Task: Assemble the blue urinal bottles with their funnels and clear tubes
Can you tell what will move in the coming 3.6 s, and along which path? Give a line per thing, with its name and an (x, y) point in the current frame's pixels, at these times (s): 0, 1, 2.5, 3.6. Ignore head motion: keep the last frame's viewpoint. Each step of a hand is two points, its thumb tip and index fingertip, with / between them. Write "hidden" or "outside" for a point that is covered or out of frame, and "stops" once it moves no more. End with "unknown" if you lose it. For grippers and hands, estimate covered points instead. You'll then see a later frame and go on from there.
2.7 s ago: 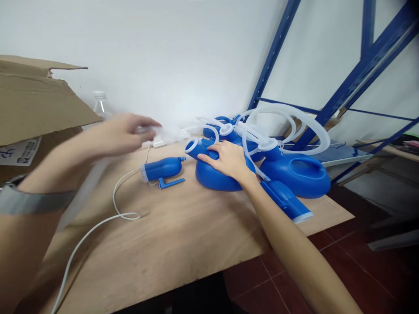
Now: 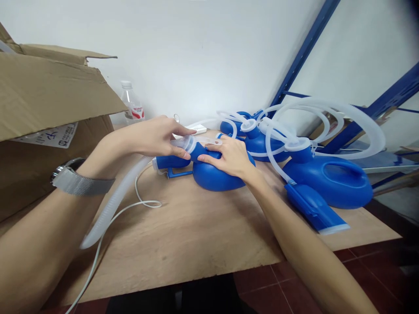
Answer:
blue urinal bottle: (220, 171) (227, 177) stops
clear corrugated tube with lid: (113, 205) (122, 217) (149, 224) (144, 225)
left hand: (194, 155)/(196, 134) (205, 147)/(206, 152) (207, 146)/(196, 152) (203, 147)/(207, 150)
right hand: (195, 155)/(202, 150) (212, 152)/(209, 152) (207, 149)/(206, 153) (217, 152)/(217, 147)

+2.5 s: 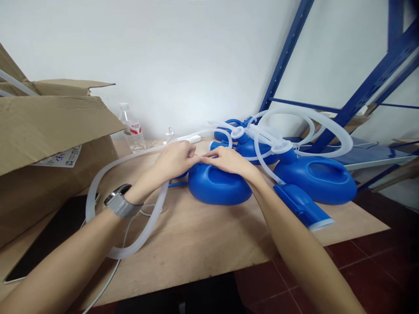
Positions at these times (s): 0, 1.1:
left hand: (197, 156)/(188, 162) (194, 157)/(199, 159)
right hand: (198, 159)/(199, 162) (207, 161)/(208, 155)

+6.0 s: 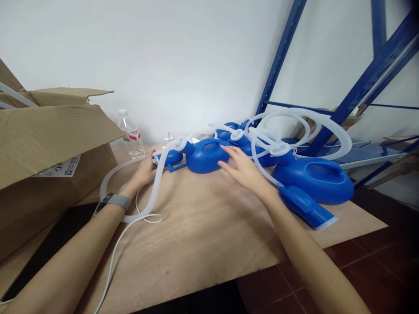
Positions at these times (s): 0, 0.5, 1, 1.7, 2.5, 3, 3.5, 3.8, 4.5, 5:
blue urinal bottle: (316, 179) (313, 178) (310, 196) (309, 203) (308, 198) (332, 222) (331, 209) (314, 210) (352, 221) (353, 229)
blue funnel with handle: hidden (172, 158) (158, 160) (169, 156) (182, 154) stops
blue funnel with handle: (306, 208) (306, 208) (306, 208) (306, 208) (306, 208) (306, 208) (261, 215) (253, 217) (222, 198) (217, 189)
coiled clear corrugated tube: (324, 124) (319, 122) (299, 130) (328, 127) (300, 157) stops
clear corrugated tube: (257, 161) (257, 161) (257, 161) (257, 161) (257, 161) (257, 161) (257, 161) (257, 161) (251, 136) (247, 123)
right hand: (222, 164)/(222, 148) (312, 170)/(350, 141) (300, 171)/(309, 171) (322, 174)/(325, 174) (309, 175)/(350, 142) (325, 195)/(327, 182) (361, 190)/(373, 183) (347, 180)/(347, 183) (372, 197)/(376, 191) (373, 209)/(372, 198)

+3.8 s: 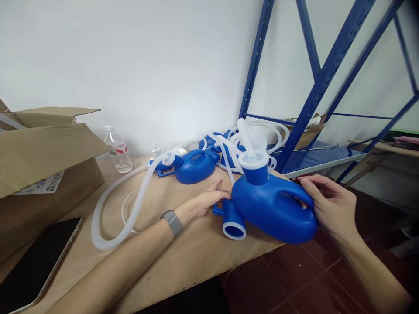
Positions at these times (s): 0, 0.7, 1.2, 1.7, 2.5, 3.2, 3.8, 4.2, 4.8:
blue urinal bottle: (275, 207) (305, 214) (308, 221) (284, 224) (217, 238) (186, 250) (177, 247) (190, 243) (187, 241)
blue funnel with handle: (232, 219) (199, 203) (186, 193) (165, 176) (173, 200) (162, 202) stops
coiled clear corrugated tube: (252, 140) (252, 140) (252, 140) (252, 140) (252, 140) (252, 140) (252, 140) (252, 140) (241, 167)
clear corrugated tube: (227, 161) (221, 147) (211, 138) (197, 108) (200, 147) (198, 156) stops
left hand: (233, 198)/(222, 178) (208, 177)/(208, 170) (200, 163)/(198, 157) (183, 140)/(179, 137) (199, 168)/(195, 153) (213, 184)/(199, 179) (205, 188)/(196, 181) (203, 183)/(191, 152) (199, 170)/(192, 154)
right hand: (295, 180)/(298, 182) (315, 192)/(321, 187) (318, 202)/(320, 193) (282, 202)/(280, 193) (223, 241)/(214, 224) (195, 284)/(186, 264) (221, 203)/(215, 189) (231, 190)/(227, 187) (242, 188)/(237, 180)

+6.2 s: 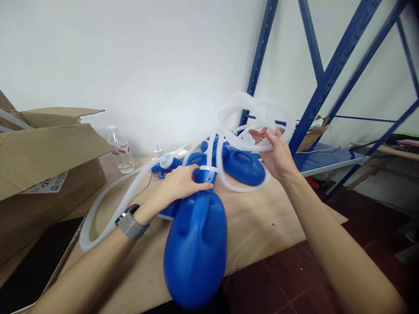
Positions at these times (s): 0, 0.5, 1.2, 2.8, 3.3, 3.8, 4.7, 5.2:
blue urinal bottle: (196, 246) (199, 238) (222, 208) hidden (163, 241) (139, 245) (135, 219) (133, 212)
blue funnel with handle: hidden (256, 167) (301, 132) (232, 154) (209, 157) (198, 188) (196, 193) (202, 196)
coiled clear corrugated tube: (252, 124) (314, 107) (324, 76) hidden (226, 31) (226, 120) (237, 172) (237, 172)
translucent round cap: hidden hidden hidden hidden hidden hidden (179, 197) (181, 213)
left hand: (215, 184)/(202, 173) (222, 182)/(209, 172) (238, 167)/(221, 174) unknown
right hand: (265, 129)/(263, 135) (329, 113)/(326, 118) (323, 75)/(329, 67) (223, 41)/(219, 73) (218, 14)/(222, 24) (234, 113)/(230, 114) (217, 200)/(212, 186) (222, 193)/(217, 191)

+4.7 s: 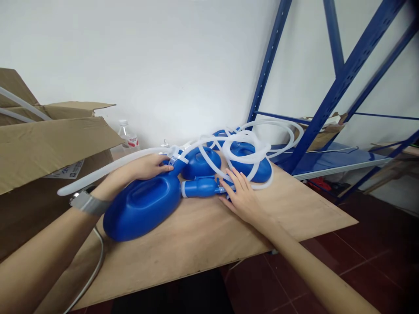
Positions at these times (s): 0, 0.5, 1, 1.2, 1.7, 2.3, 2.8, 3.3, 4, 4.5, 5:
blue urinal bottle: (143, 206) (141, 197) stops
blue funnel with handle: (200, 188) (204, 191) (205, 213) (203, 222) (206, 219) (210, 215) (209, 219) (216, 213) (203, 214) (213, 208) (192, 216)
translucent round cap: (183, 189) (185, 204) (188, 224) (188, 231) (189, 226) (180, 216) (185, 217) (190, 207) (188, 208) (187, 208) hidden
white plastic rim ring: hidden hidden hidden hidden hidden (198, 217) (196, 226) (203, 217) (187, 217) (174, 219) hidden
left hand: (175, 168)/(172, 167) (187, 204)/(197, 187) (192, 237)/(191, 203) (192, 247)/(192, 207) (194, 237)/(198, 209) (187, 225)/(190, 203) (186, 217)/(188, 211) (189, 216)/(192, 200) (193, 229)/(183, 233) (182, 220)/(168, 232) (186, 225)/(187, 199)
right hand: (220, 194)/(216, 181) (225, 188)/(221, 186) (218, 217)/(214, 195) (202, 232)/(199, 206) (209, 224)/(202, 204) (213, 223)/(205, 202) (210, 226)/(204, 205) (219, 218)/(213, 198) (207, 220)/(197, 201) (217, 213)/(208, 195) (200, 220)/(197, 205)

